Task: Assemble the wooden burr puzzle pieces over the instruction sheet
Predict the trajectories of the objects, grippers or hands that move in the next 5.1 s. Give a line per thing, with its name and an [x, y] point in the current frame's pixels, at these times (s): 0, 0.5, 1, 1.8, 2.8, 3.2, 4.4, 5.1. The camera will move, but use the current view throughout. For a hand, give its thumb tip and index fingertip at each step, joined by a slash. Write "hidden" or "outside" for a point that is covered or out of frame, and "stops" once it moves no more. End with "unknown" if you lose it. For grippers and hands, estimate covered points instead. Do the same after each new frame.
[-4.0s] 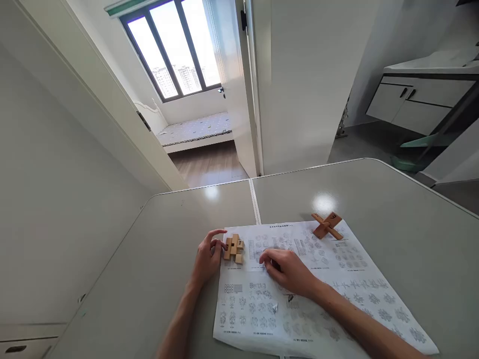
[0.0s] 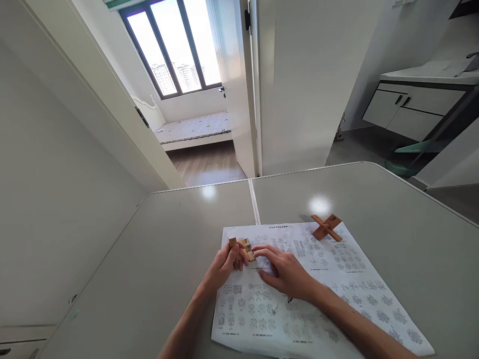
light wooden notched puzzle bar: [234, 244] [236, 243] [235, 243] [233, 237] [253, 252] [253, 252] [253, 256] [253, 258]
light wooden puzzle bar with dark mark: [250, 253] [252, 262] [252, 273] [260, 260] [261, 258] stops
left hand: [238, 244]/[245, 252] [236, 243]/[243, 248] [230, 239]/[242, 246] [234, 247]/[238, 232] [255, 264]/[260, 254] [257, 265]/[262, 256] [260, 275]/[253, 246] [253, 259]/[255, 246]
right hand: [264, 271]/[255, 262] [262, 267]/[253, 254] [259, 266]/[252, 261] [260, 266]/[257, 259] [262, 260]/[259, 257] [262, 258]/[261, 255] stops

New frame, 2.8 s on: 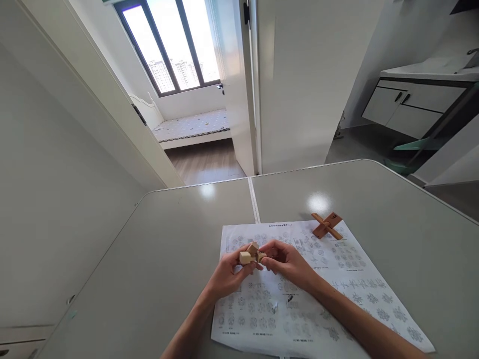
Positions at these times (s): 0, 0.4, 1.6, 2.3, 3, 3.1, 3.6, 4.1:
light wooden notched puzzle bar: [252, 251] [252, 251] [253, 255] [253, 258] [252, 261] [252, 262] [252, 263] [253, 267]
left hand: [255, 264]/[260, 253] [257, 265]/[262, 255] [260, 274]/[253, 245] [253, 259]/[254, 245] [251, 257]/[255, 250] [251, 257]/[255, 250] [252, 258]/[256, 253] [252, 259]/[256, 255]

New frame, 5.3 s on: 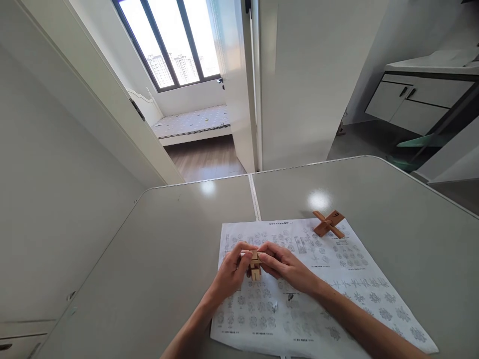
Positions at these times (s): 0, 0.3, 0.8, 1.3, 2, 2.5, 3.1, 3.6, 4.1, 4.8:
light wooden notched puzzle bar: [255, 269] [256, 270] [259, 261] [255, 267] [256, 269] [258, 262] [232, 238] [235, 239] stops
light wooden notched puzzle bar: [251, 255] [252, 255] [254, 253] [252, 254] [253, 256] [254, 254] [231, 234] [235, 236] stops
light wooden puzzle bar with dark mark: [258, 261] [258, 261] [265, 255] [259, 260] hidden hidden [251, 252] [251, 250] [250, 250] [263, 244]
left hand: [250, 252]/[257, 255] [250, 251]/[257, 255] [263, 277]/[261, 247] [248, 250]/[258, 252] [249, 251]/[256, 255] [266, 276]/[260, 248] [238, 242]/[233, 229] [242, 243]/[236, 230] stops
right hand: [260, 254]/[260, 264] [259, 254]/[260, 266] [264, 245]/[261, 248] [260, 253]/[260, 259] [258, 252]/[264, 268] [262, 245]/[268, 267] [258, 262]/[257, 251] [260, 259]/[256, 252] [260, 259]/[254, 262] [269, 244]/[263, 238]

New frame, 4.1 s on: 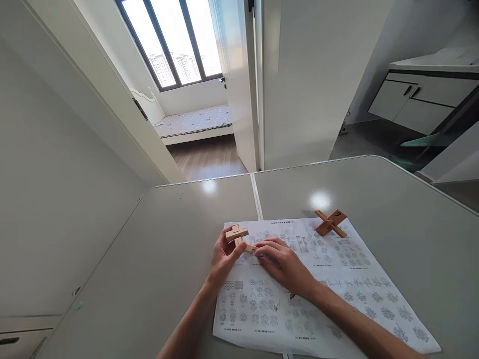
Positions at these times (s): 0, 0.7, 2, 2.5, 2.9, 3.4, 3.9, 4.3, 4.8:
light wooden notched puzzle bar: [237, 237] [238, 237] [239, 238] [244, 241] [250, 246] [253, 249] [254, 250] stops
light wooden notched puzzle bar: [237, 234] [238, 235] [239, 235] [243, 237] [248, 241] [249, 243] [251, 246] stops
light wooden puzzle bar with dark mark: [252, 248] [265, 242] [274, 239] [268, 246] [263, 249] stops
left hand: [245, 241]/[239, 229] [246, 243]/[239, 229] [248, 245]/[241, 231] [254, 249]/[244, 232] [261, 258]/[250, 235] [265, 263]/[254, 237] [266, 266]/[256, 239] stops
right hand: [261, 257]/[255, 260] [270, 242]/[264, 236] [276, 233]/[268, 245] [269, 243]/[266, 249] [263, 254]/[262, 255] [264, 254]/[261, 249] [263, 254]/[260, 248] [266, 255]/[259, 247] [266, 257]/[262, 252]

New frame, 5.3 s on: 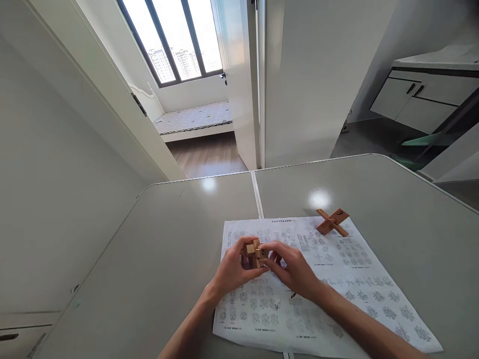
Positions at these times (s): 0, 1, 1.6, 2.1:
light wooden notched puzzle bar: [251, 249] [252, 249] [255, 251] [259, 259]
light wooden puzzle bar with dark mark: [263, 253] [264, 249] [261, 252] [252, 256]
right hand: [265, 260]/[260, 254] [266, 253]/[269, 261] [265, 252]/[269, 266] [265, 249]/[275, 266]

